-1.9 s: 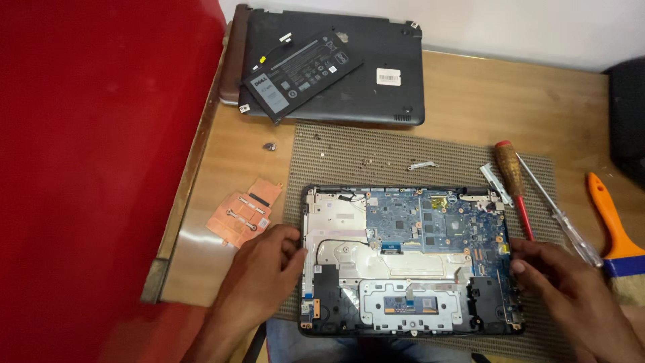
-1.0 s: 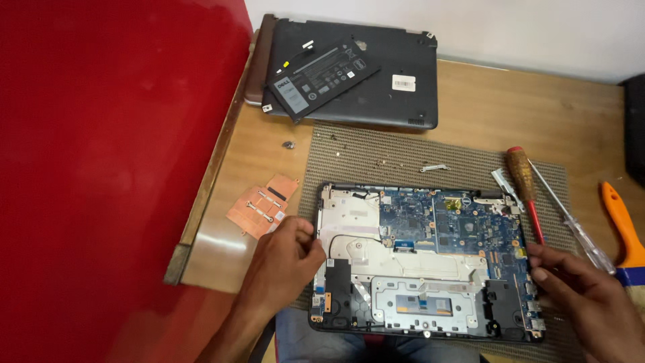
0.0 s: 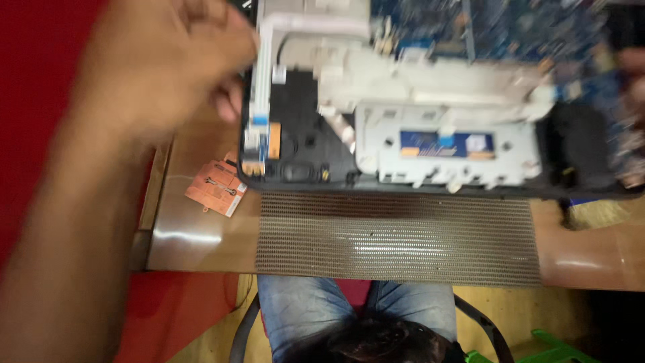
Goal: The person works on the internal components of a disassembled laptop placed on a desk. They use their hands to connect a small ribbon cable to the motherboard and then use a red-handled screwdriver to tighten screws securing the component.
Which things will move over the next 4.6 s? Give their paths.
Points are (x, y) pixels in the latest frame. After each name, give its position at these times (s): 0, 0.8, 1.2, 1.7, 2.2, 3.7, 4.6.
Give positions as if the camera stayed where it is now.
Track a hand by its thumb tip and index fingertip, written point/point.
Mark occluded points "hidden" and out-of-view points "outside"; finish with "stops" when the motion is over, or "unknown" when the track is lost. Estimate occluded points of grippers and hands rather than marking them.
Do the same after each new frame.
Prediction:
open laptop chassis with blue motherboard: (443, 66) (404, 224) (399, 235) stops
tiny silver retaining bracket: hidden hidden hidden hidden (406, 167) (447, 175) (437, 178)
left hand: (242, 53)/(248, 68) (301, 209)/(292, 215) (301, 214)/(295, 223) (352, 207)/(350, 214) (402, 159)/(406, 153) (335, 171)/(340, 173) (338, 210)/(347, 199)

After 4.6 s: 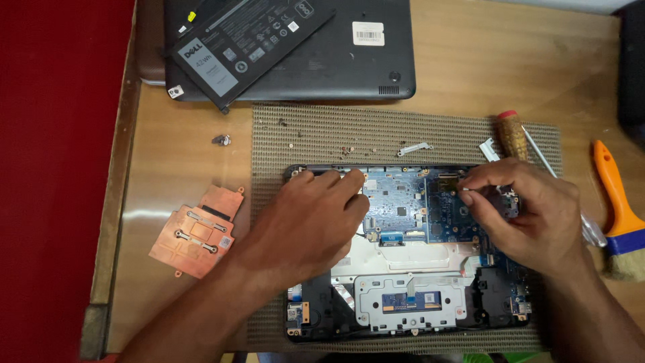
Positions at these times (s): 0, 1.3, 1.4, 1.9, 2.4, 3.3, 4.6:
tiny silver retaining bracket: (464, 190) (466, 188) (464, 189) (469, 212) (452, 234) (409, 192) hidden
left hand: (336, 226)/(348, 215) (320, 220)/(347, 229) (321, 218)/(351, 231) (350, 225)/(347, 223) (341, 229)/(345, 233) (356, 217)/(359, 213) (346, 182)/(354, 191)
right hand: (464, 193)/(468, 188) (466, 191)/(472, 187) (465, 192)/(470, 186) (468, 224)/(466, 217) (456, 246)/(449, 241) (410, 200)/(408, 194) (398, 204)/(384, 187)

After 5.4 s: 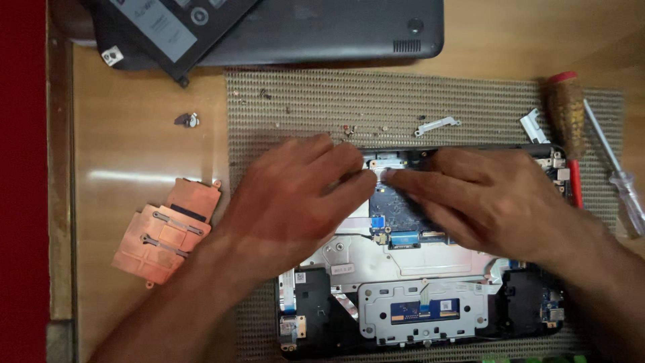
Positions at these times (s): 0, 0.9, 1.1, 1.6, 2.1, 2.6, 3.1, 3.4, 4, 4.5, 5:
left hand: (353, 163)/(357, 184) (348, 162)/(342, 191) (346, 162)/(338, 194) (348, 163)/(337, 197) (354, 166)/(340, 198) (351, 170)/(338, 203) (345, 169)/(338, 202) (347, 167)/(340, 202) (346, 168)/(340, 200) (349, 168)/(342, 195) (340, 171)/(347, 181)
right hand: (408, 193)/(394, 177) (406, 193)/(385, 178) (407, 192)/(385, 178) (407, 192)/(385, 177) (403, 192)/(384, 180) (408, 194)/(383, 177) (407, 197)/(380, 179) stops

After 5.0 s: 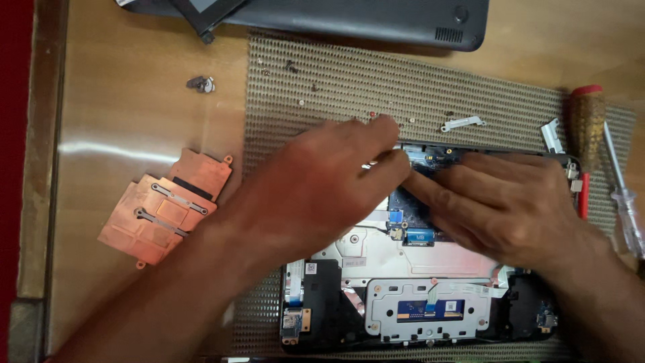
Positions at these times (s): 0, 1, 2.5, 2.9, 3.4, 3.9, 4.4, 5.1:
tiny silver retaining bracket: hidden hidden hidden hidden (469, 185) (451, 186) (442, 173) (397, 173)
left hand: (368, 162)/(378, 174) (377, 164)/(376, 171) (373, 154)/(375, 167) (395, 170)/(390, 161) (469, 201)/(467, 196) (442, 190)/(441, 189) (433, 179)/(431, 180) (377, 160)/(362, 171)
right hand: (424, 197)/(405, 178) (431, 194)/(417, 172) (435, 177)/(417, 155) (513, 120)/(502, 110) (470, 192)/(459, 163) (454, 208)/(449, 170) (435, 194)/(451, 161) (404, 191)/(408, 174)

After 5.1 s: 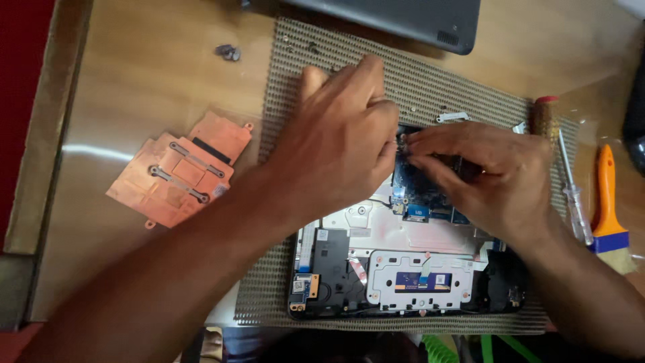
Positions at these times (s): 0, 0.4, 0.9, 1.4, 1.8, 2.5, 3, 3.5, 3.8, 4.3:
tiny silver retaining bracket: (403, 147) (399, 145) (395, 144) (392, 147) (388, 148) hidden hidden hidden hidden (410, 132)
left hand: (386, 135)/(373, 143) (385, 135)/(376, 143) (386, 132)/(376, 143) (386, 138)/(378, 146) (382, 140)/(378, 147) (385, 133)/(385, 137) (383, 134)/(376, 140) (382, 140)/(378, 139) (391, 141)/(382, 136) (382, 137)/(377, 145)
right hand: (408, 164)/(414, 148) (400, 158)/(409, 148) (399, 157)/(403, 148) (402, 155)/(399, 153) (396, 157)/(394, 153) (391, 159)/(389, 154) (400, 150)/(391, 154) (398, 151)/(390, 149) (396, 152)/(389, 147) (429, 140)/(419, 131)

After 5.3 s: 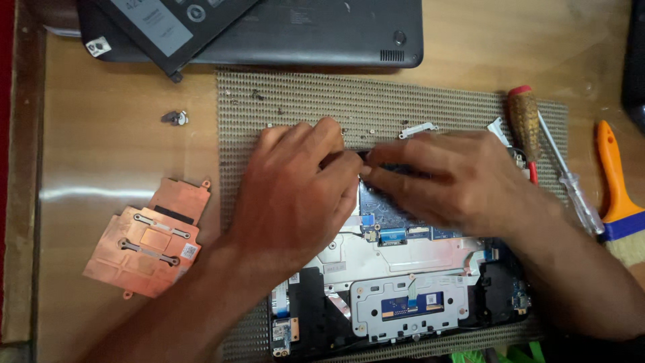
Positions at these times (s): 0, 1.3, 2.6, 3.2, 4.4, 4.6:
left hand: (349, 169)/(343, 176) (341, 164)/(329, 184) (343, 160)/(334, 183) (348, 165)/(340, 185) (353, 173)/(348, 178) (355, 170)/(351, 177)
right hand: (381, 184)/(366, 173) (387, 184)/(365, 167) (370, 186)/(374, 162) (372, 185)/(371, 170) (389, 180)/(359, 164) (393, 172)/(359, 161)

